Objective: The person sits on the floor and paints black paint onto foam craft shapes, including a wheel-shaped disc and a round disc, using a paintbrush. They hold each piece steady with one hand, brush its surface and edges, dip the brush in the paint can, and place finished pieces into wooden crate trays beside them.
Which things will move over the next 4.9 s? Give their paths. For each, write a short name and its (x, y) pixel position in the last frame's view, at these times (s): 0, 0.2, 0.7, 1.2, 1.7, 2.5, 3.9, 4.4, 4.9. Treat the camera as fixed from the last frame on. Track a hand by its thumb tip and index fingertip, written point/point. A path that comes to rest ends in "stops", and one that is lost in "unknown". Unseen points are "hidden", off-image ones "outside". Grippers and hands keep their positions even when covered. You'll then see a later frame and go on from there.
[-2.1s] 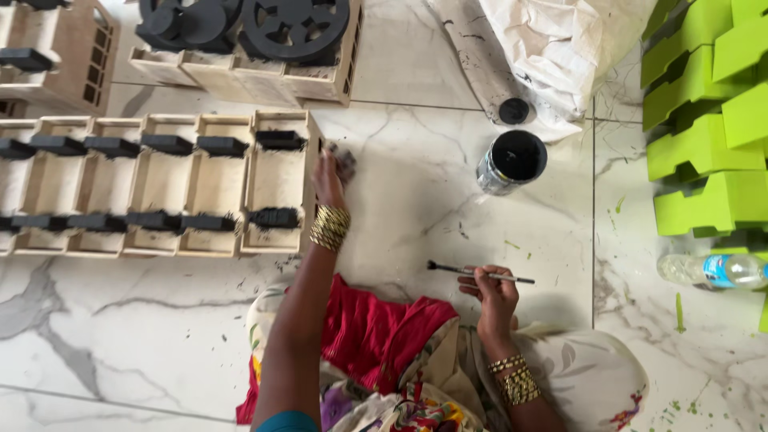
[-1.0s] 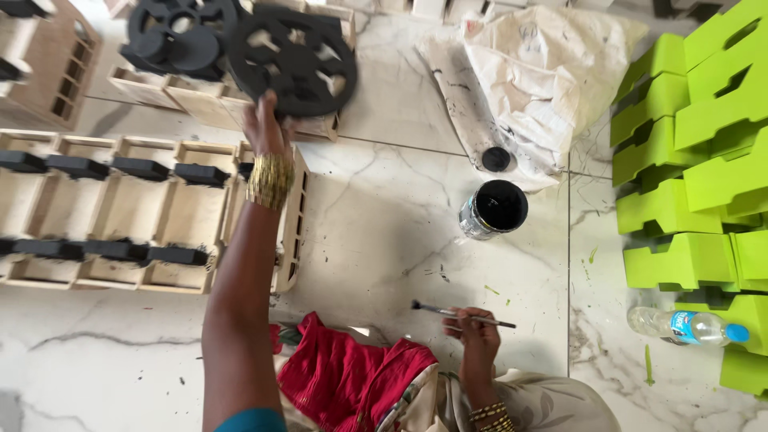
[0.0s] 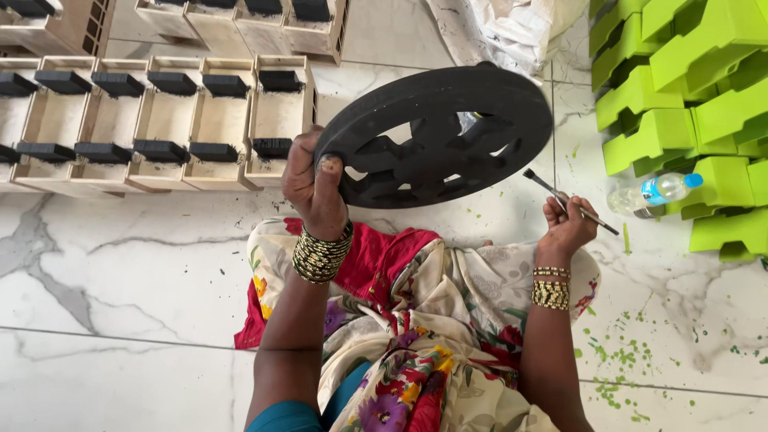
thin paintbrush: (571, 203) (571, 204) (556, 207) (552, 214) (544, 216) (546, 221) (439, 169) (450, 163) (491, 149)
black foam wheel with solid hub: (432, 138) (430, 151) (413, 175) (394, 180) (398, 182) (425, 243) (400, 187) (404, 187) (394, 162)
left hand: (329, 153)/(333, 144) (308, 178)/(312, 155) (331, 174)/(337, 164) (388, 180)/(380, 168) (381, 199)/(368, 167) (413, 278)/(434, 264) (360, 171)/(364, 175) (360, 172)/(364, 177) (360, 161)/(364, 163)
right hand: (574, 199)/(581, 197) (573, 196)/(578, 197) (558, 199)/(566, 201) (555, 210)/(563, 211) (543, 210)/(551, 212) (548, 218)/(555, 218) (434, 169)/(439, 167) (444, 159)/(450, 159) (495, 144)/(498, 147)

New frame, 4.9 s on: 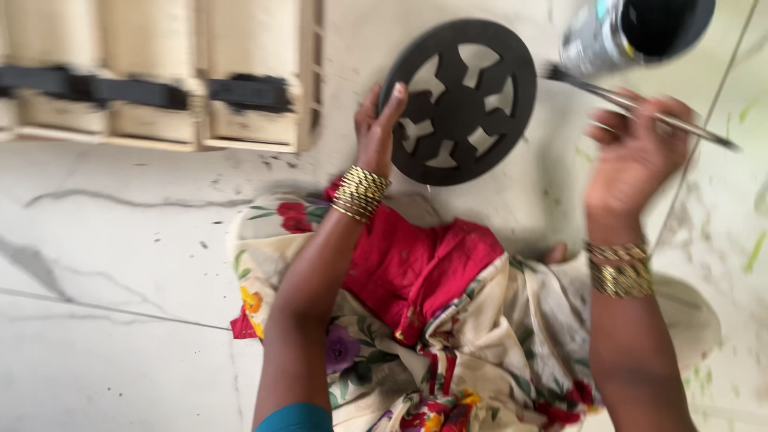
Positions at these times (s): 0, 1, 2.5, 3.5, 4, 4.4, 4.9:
thin paintbrush: (640, 109) (732, 140) (626, 166) (730, 137) (727, 189) (716, 189) (701, 193)
black foam wheel with solid hub: (457, 102) outside outside stops
black foam wheel with centre hole: hidden hidden outside outside (483, 110) stops
medium black foam disc: hidden hidden hidden outside (485, 170) (479, 179) (479, 179)
left hand: (401, 90)/(405, 89) outside outside (429, 29)/outside (471, 158)/(492, 144) (403, 162)/(391, 137) (455, 154)/(442, 98)
right hand: (653, 102)/(655, 107) (748, 139)/(750, 138) (638, 166)/(636, 166) (747, 137)/(748, 133) (746, 188)/(748, 183) (734, 190)/(736, 183) (716, 191)/(720, 192)

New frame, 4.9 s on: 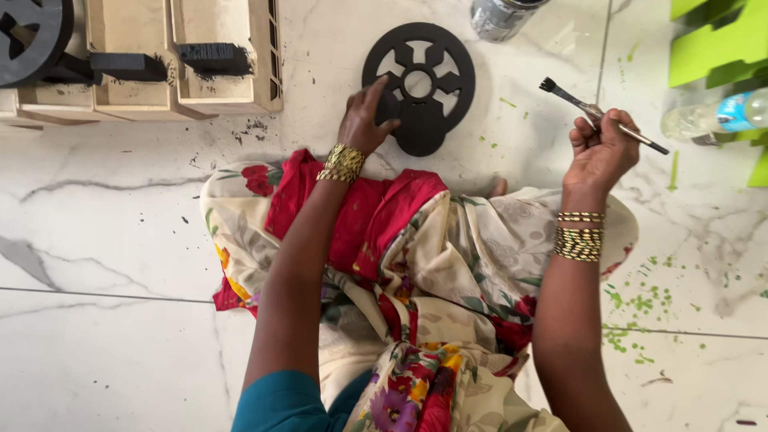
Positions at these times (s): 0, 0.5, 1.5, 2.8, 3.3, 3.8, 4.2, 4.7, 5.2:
thin paintbrush: (604, 118) (563, 105) (469, 103) (488, 82) (488, 82) (528, 122) (552, 86) (482, 90) (472, 100)
small black foam disc: (385, 108) (385, 125) (395, 111) (400, 113) (396, 109) (355, 111) (378, 116) (399, 111) (405, 129)
left hand: (403, 120)/(383, 71) (357, 102)/(403, 111) (370, 105)/(395, 98) (374, 105)/(397, 98) (374, 102)/(394, 94) (340, 110)/(348, 85) (359, 114)/(375, 99) (374, 103)/(397, 99) (375, 113)/(408, 116)
right hand: (613, 112)/(617, 113) (562, 95)/(572, 95) (460, 103)/(468, 99) (478, 79)/(486, 77) (480, 79)/(488, 76) (524, 118)/(529, 110) (540, 87)/(549, 71) (449, 94)/(457, 90) (442, 104)/(448, 100)

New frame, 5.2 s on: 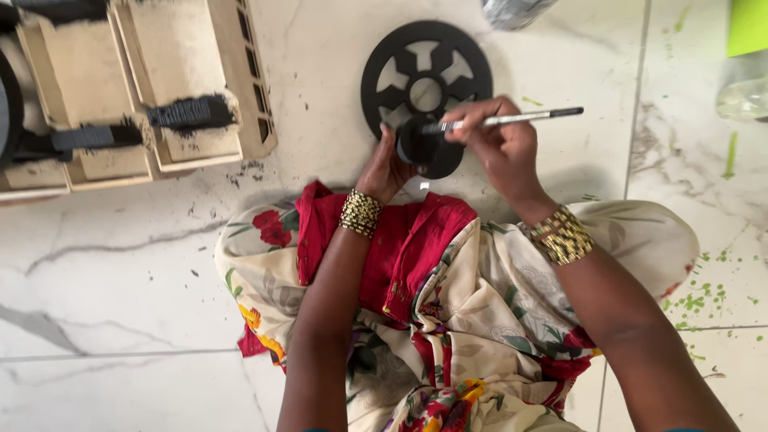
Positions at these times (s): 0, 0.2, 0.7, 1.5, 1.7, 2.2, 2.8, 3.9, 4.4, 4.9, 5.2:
thin paintbrush: (499, 120) (515, 121) (498, 167) (476, 224) (494, 194) (478, 202) (486, 164) (703, 80) (607, 85) (514, 120) (507, 136)
small black foam disc: (416, 140) (420, 137) (404, 133) (372, 120) (383, 130) (392, 121) (385, 137) (390, 142) (397, 126) (413, 133) (420, 136)
left hand: (380, 128)/(417, 123) (386, 126)/(423, 119) (361, 120)/(409, 110) (327, 124)/(375, 96) (338, 129)/(386, 96) (347, 123)/(396, 94) (336, 144)/(393, 103) (366, 153)/(389, 131) (393, 151)/(381, 105) (401, 155)/(402, 113) (410, 162)/(408, 115)
right hand: (462, 126)/(469, 121) (478, 124)/(488, 120) (450, 160)/(454, 162) (435, 200)/(439, 203) (445, 185)/(457, 183) (430, 190)/(436, 191) (431, 156)/(446, 155) (643, 81)/(667, 71) (581, 90)/(592, 77) (486, 125)/(496, 118) (472, 142)/(478, 138)

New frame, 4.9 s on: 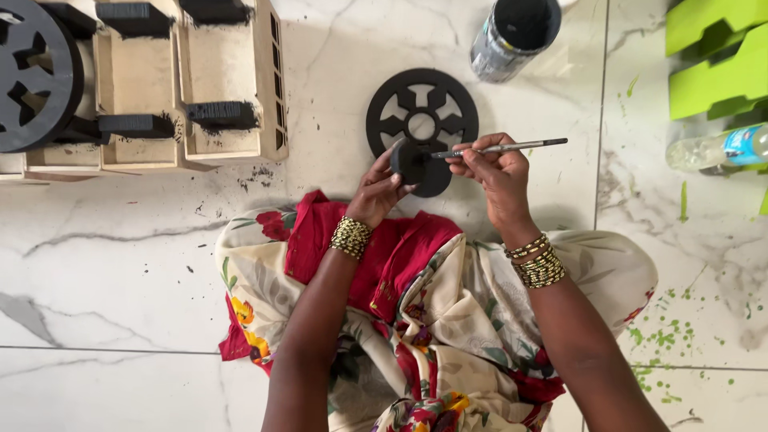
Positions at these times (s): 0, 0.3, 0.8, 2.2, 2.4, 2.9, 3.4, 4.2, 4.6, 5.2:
thin paintbrush: (493, 149) (486, 159) (502, 170) (501, 163) (477, 180) (474, 184) (474, 182) (504, 161) (498, 165) (490, 165)
small black foam disc: (408, 161) (413, 163) (415, 170) (404, 164) (404, 164) (405, 167) (404, 170) (414, 179) (415, 180) (404, 167)
left hand: (396, 178)/(399, 144) (404, 184)/(404, 146) (399, 183)/(409, 155) (381, 175)/(401, 155) (385, 174)/(399, 153) (383, 175)/(403, 157) (381, 180)/(404, 161) (394, 188)/(415, 167) (394, 187)/(414, 168) (386, 177)/(404, 157)
right hand: (470, 151)/(478, 147) (456, 163)/(462, 160) (462, 168)/(470, 166) (466, 168)/(472, 165) (444, 185)/(452, 181) (441, 188)/(450, 183) (441, 190)/(449, 185) (469, 160)/(480, 155) (469, 160)/(479, 156) (461, 167)/(470, 162)

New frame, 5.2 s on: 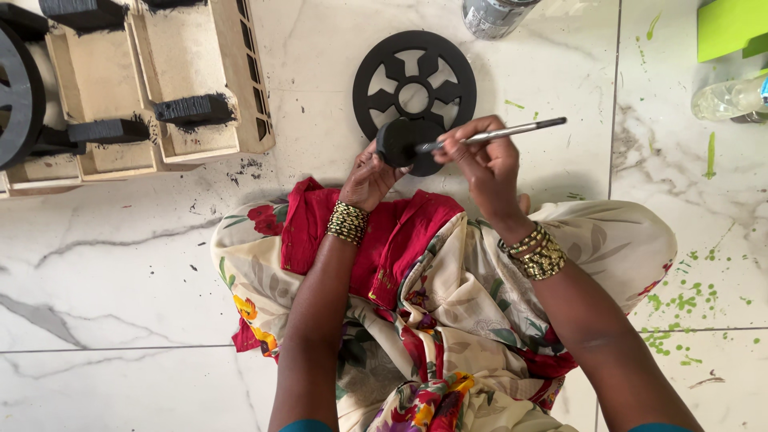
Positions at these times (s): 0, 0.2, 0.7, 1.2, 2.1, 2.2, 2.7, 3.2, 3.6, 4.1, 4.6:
thin paintbrush: (487, 136) (500, 135) (497, 132) (475, 149) (488, 140) (475, 154) (468, 157) (470, 156) (475, 149) (486, 145) (488, 140)
left hand: (378, 155)/(397, 130) (378, 155)/(397, 130) (381, 162)/(407, 139) (377, 162)/(404, 140) (377, 163)/(404, 143) (376, 161)/(403, 141) (371, 158)/(392, 147) stops
right hand: (455, 141)/(465, 134) (461, 134)/(470, 130) (459, 134)/(469, 129) (440, 155)/(450, 148) (451, 144)/(459, 139) (442, 156)/(449, 152) (437, 161)/(445, 157) (436, 159)/(443, 154) (441, 159)/(449, 153) (452, 146)/(459, 141) (452, 141)/(459, 139)

